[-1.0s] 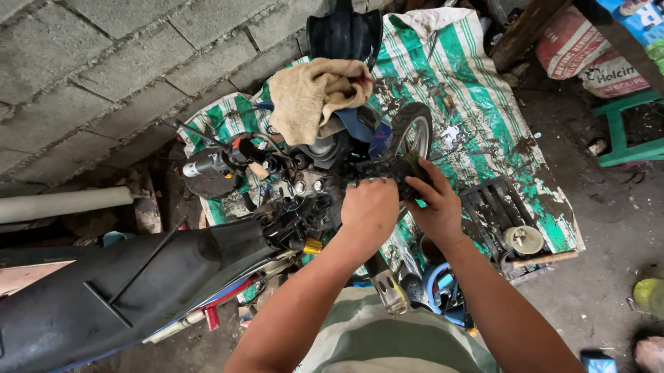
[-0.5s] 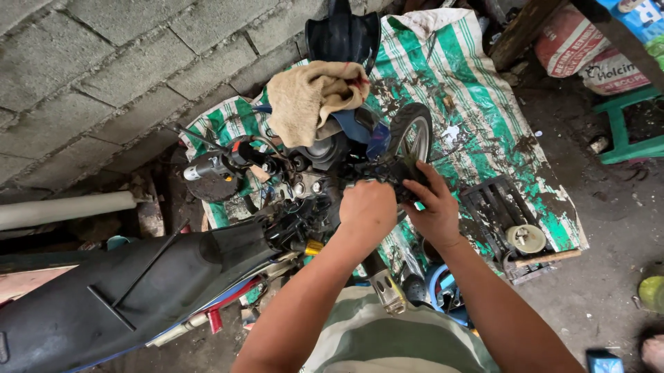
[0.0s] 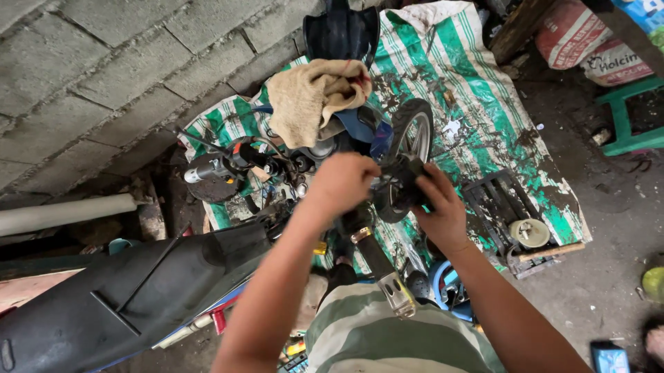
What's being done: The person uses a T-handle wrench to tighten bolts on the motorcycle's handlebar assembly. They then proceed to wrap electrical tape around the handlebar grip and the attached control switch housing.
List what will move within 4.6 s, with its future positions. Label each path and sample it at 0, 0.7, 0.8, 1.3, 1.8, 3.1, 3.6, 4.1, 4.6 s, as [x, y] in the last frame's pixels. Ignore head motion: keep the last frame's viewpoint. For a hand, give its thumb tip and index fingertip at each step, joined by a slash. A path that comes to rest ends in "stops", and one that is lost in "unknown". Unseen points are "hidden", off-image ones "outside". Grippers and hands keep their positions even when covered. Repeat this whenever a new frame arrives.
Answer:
black handlebar control housing: [408, 178] [413, 187] [413, 184] [418, 184] [417, 184] [408, 189] [401, 208] [411, 198] [416, 202]
left hand: [371, 176]/[376, 176] [379, 182]/[381, 189] [379, 181]/[374, 185] [389, 183]/[383, 184] [391, 185]/[390, 183] [383, 177]/[388, 176] [297, 194]/[297, 193] [369, 221]/[371, 217] [393, 198]/[393, 195]
right hand: [413, 202]/[418, 179] [409, 212]/[418, 193] [408, 212]/[417, 194] [410, 212]/[413, 195] [414, 215]/[415, 188] [406, 221]/[406, 203] [416, 187]/[411, 189] [403, 215]/[406, 198] [415, 213]/[413, 201]

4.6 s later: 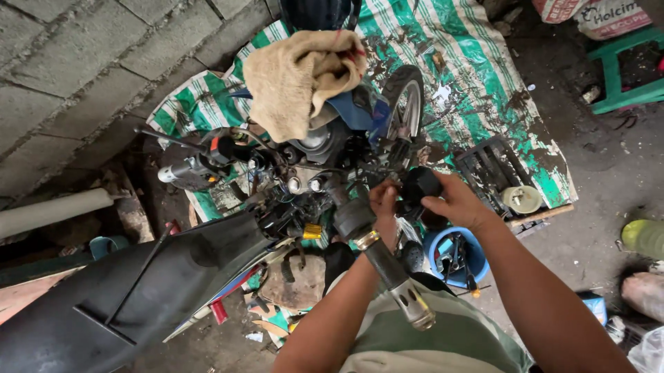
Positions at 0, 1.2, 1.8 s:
right hand: [421, 201]/[417, 187] [414, 191]/[405, 178] [417, 191]/[410, 180]

